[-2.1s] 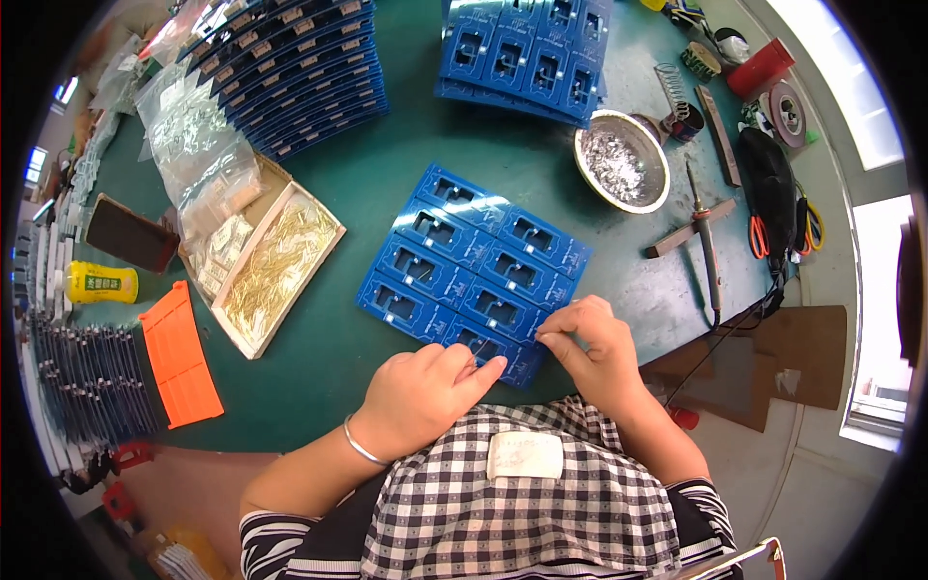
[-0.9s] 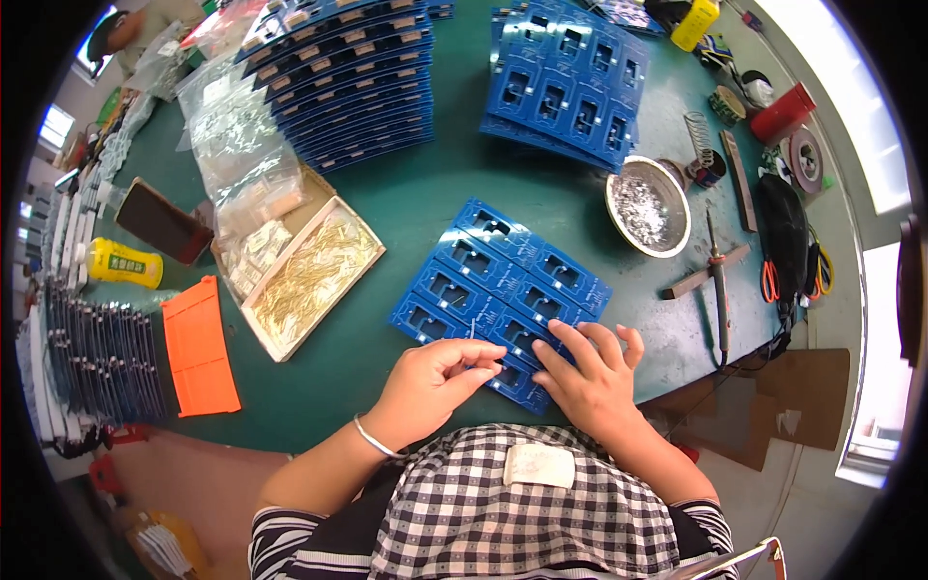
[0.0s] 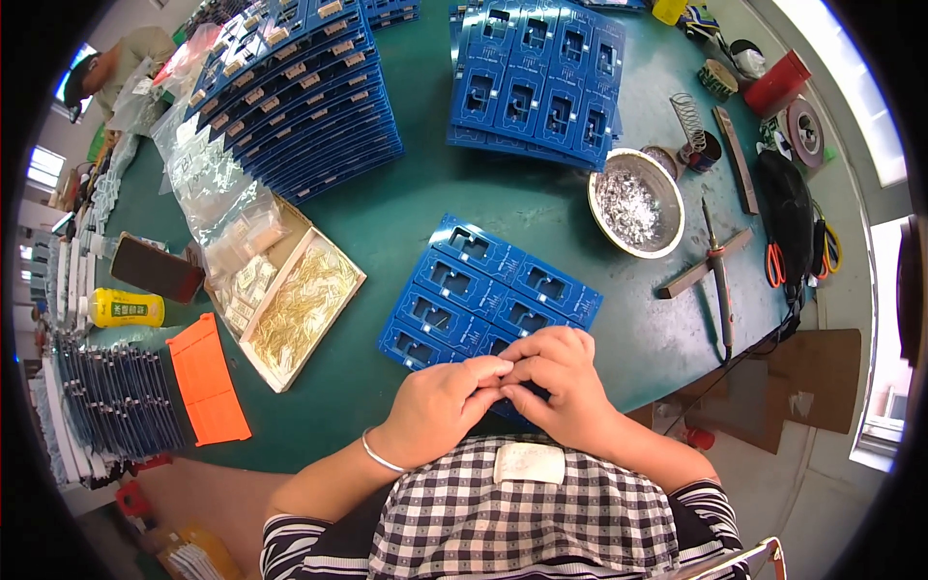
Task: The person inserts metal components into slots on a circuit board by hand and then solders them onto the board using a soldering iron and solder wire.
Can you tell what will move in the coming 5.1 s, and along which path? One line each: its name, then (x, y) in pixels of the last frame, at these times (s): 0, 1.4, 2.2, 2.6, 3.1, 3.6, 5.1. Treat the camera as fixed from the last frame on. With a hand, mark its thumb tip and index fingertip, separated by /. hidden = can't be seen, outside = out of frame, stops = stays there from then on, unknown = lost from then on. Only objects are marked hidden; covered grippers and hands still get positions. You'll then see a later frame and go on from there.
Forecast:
thin solder wire: hidden (423, 322) (422, 314) (424, 311) (434, 294) (470, 315) (315, 400)
left hand: (500, 394)/(502, 363) (457, 366)/(453, 355) (454, 356)/(450, 349) (457, 355)/(452, 346) (453, 324)/(454, 324) (495, 363)/(491, 354) (283, 317)/(281, 314)
right hand: (506, 392)/(508, 381) (576, 313)/(578, 306) (570, 304)/(577, 298) (570, 316)/(568, 301) (565, 333)/(570, 298) (514, 360)/(518, 354) (573, 309)/(564, 284)

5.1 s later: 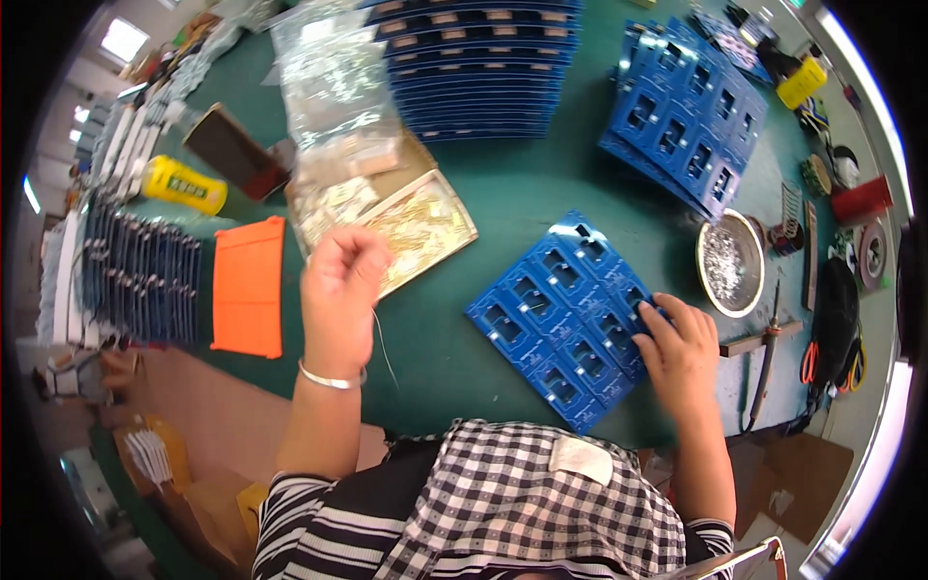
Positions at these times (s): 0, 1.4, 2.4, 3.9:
grey and red soldering iron: (767, 352) (781, 374) (751, 266) (730, 299)
thin solder wire: (383, 345) (619, 330) (562, 241) (559, 188)
left hand: (378, 249)/(376, 245) (605, 338)/(623, 318) (529, 253)/(533, 245) (550, 228)/(550, 226)
right hand: (647, 336)/(649, 310) (779, 409)/(777, 399) (757, 295)/(763, 276) (707, 371)/(717, 326)

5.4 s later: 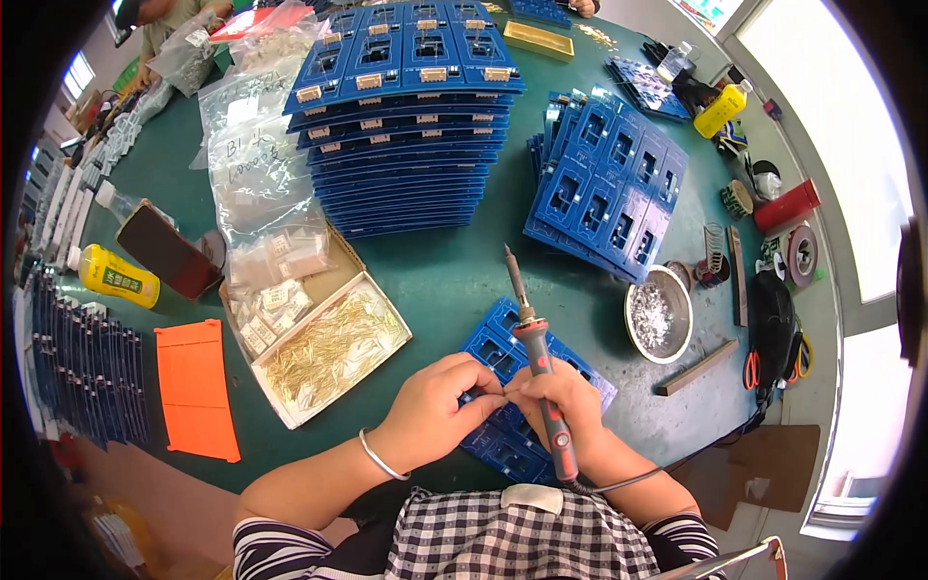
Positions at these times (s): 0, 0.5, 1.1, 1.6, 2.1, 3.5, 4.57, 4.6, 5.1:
grey and red soldering iron: (539, 360) (538, 286) (522, 294) (504, 306) (510, 305) (512, 306) (679, 357) (676, 358) (599, 364)
thin solder wire: hidden (320, 438) (303, 451) hidden hidden (467, 304) hidden hidden (469, 328)
left hand: (497, 404)/(490, 391) (353, 349)/(343, 347) (331, 346)/(323, 342) (325, 346)/(322, 316) (342, 346)/(339, 320) (462, 343)/(467, 327) (480, 324)/(492, 312) (480, 324)/(492, 310) (464, 339)/(464, 294)
right hand: (513, 396)/(521, 389) (529, 321)/(522, 300) (523, 330)/(511, 309) (511, 336)/(493, 323) (515, 336)/(500, 319) (517, 339)/(504, 316) (663, 400)/(684, 356) (664, 398)/(684, 352) (585, 373)/(594, 353)

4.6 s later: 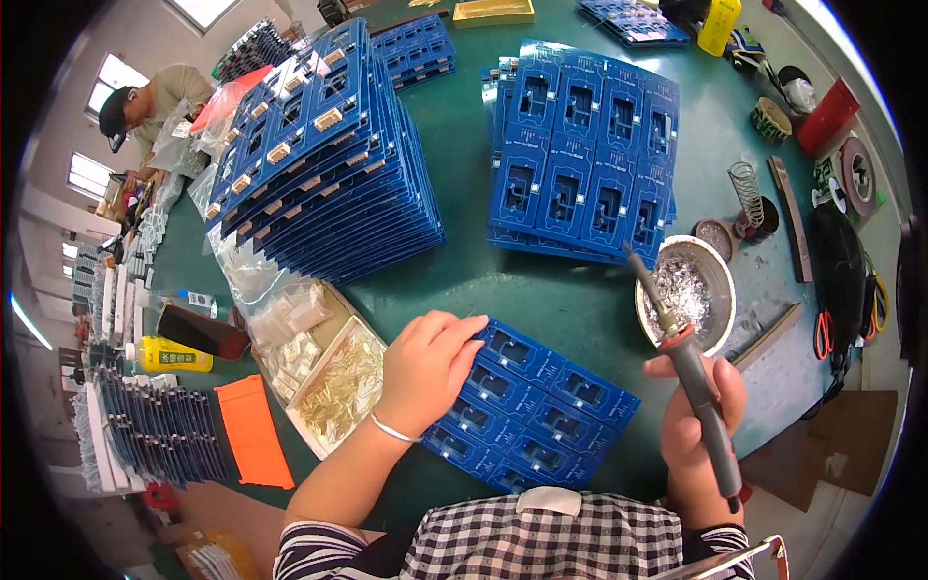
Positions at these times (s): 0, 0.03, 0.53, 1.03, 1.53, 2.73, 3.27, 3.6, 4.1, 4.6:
grey and red soldering iron: (692, 374) (689, 374) (606, 378) (592, 375) (588, 375) (567, 408) (548, 434) (545, 437) (534, 460) (537, 467)
thin solder wire: hidden hidden (459, 354) (473, 347) (484, 344) (471, 374) (447, 401) (454, 402) (421, 425) (439, 431)
left hand: (475, 346)/(484, 333) (474, 347)/(482, 332) (458, 366)/(446, 322) (454, 358)/(450, 356) (467, 354)/(467, 350) (455, 384)/(453, 382) (432, 409)/(427, 409) (442, 410)/(435, 410) (410, 434)/(403, 431) (427, 437)/(422, 440)
right hand: (670, 431)/(698, 373) (672, 429)/(700, 366) (591, 390)/(600, 365) (579, 387)/(582, 360) (576, 385)/(578, 360) (560, 428)/(560, 398) (541, 449)/(541, 421) (537, 455)/(539, 426) (528, 475)/(531, 446) unknown

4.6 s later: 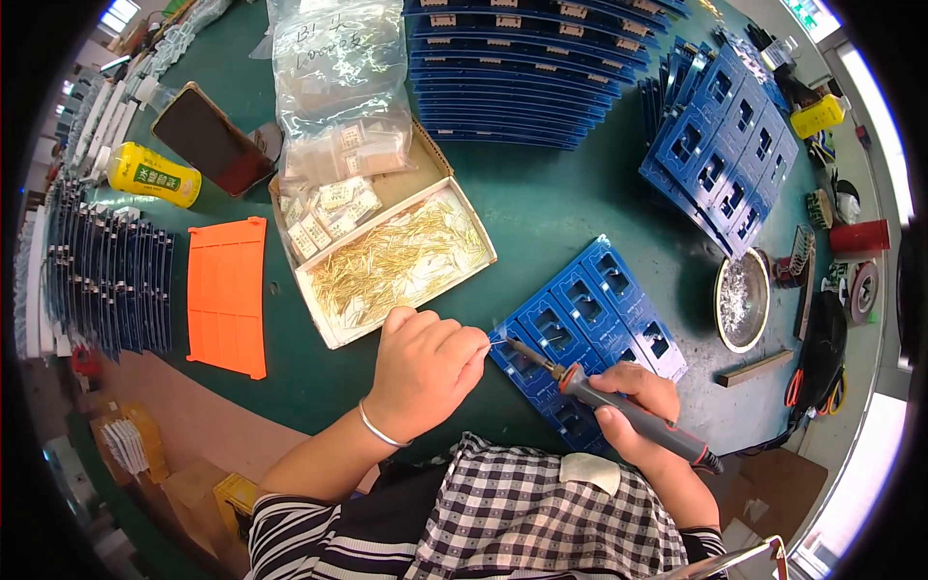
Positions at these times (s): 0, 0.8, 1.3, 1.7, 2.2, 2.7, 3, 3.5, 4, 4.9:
grey and red soldering iron: (615, 403) (611, 415) (607, 419) (615, 421) (641, 394) (635, 392) (642, 391) (669, 367) (684, 358) (709, 342)
thin solder wire: (497, 342) (509, 356) (514, 357) (512, 346) (540, 326) (546, 332) (547, 315) (576, 299) (575, 302) (593, 279)
left hand: (477, 346)/(477, 348) (489, 358)/(488, 360) (494, 360)/(493, 363) (484, 350)/(489, 346) (511, 331)/(517, 333) (521, 335)/(529, 333) (523, 322)/(530, 313) (552, 304)/(554, 302) (556, 308)/(559, 306) (571, 287)/(576, 282)

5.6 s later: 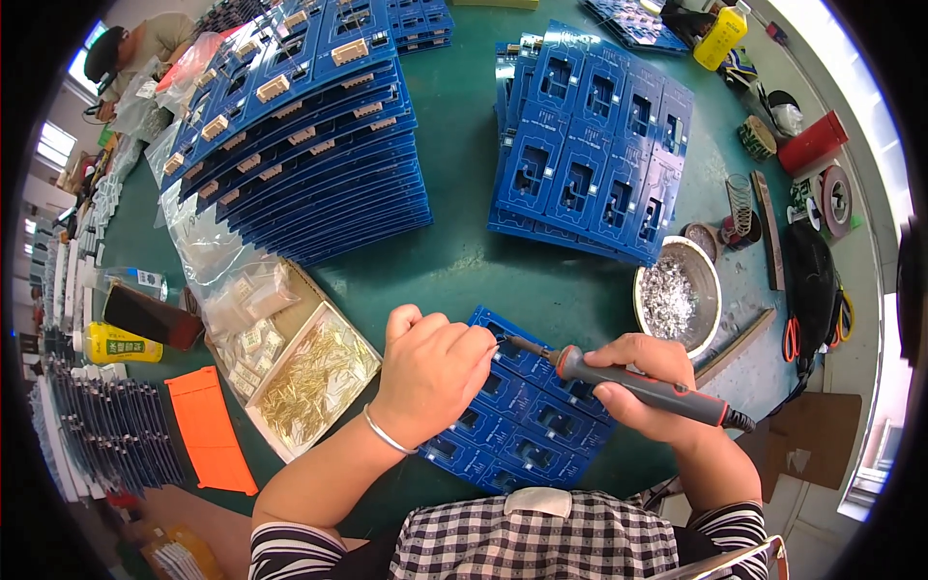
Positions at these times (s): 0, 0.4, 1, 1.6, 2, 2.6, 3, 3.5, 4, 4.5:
grey and red soldering iron: (603, 376) (604, 376) (638, 405) hidden hidden (586, 510) (571, 503) (554, 493) (577, 483) (570, 467)
thin solder wire: (502, 341) (502, 342) hidden hidden (426, 488) (436, 481) (442, 466) (447, 459) (443, 448) (465, 431)
left hand: (486, 349)/(485, 348) (487, 348)/(485, 348) (564, 438)/(551, 429) (489, 505)/(480, 488) (405, 497)/(399, 489) (418, 491)/(410, 496) (428, 475)/(419, 483) (431, 467)/(424, 476) (426, 459)/(419, 467) (447, 440)/(440, 448)
right hand: (593, 398)/(593, 362) (593, 399)/(593, 363) (633, 458)/(638, 397) (762, 471)/(761, 455) (807, 416)/(794, 391) (576, 533)/(594, 500) (560, 514)/(563, 490) (544, 508)/(545, 482) (566, 501)/(570, 473) (561, 483)/(564, 454)

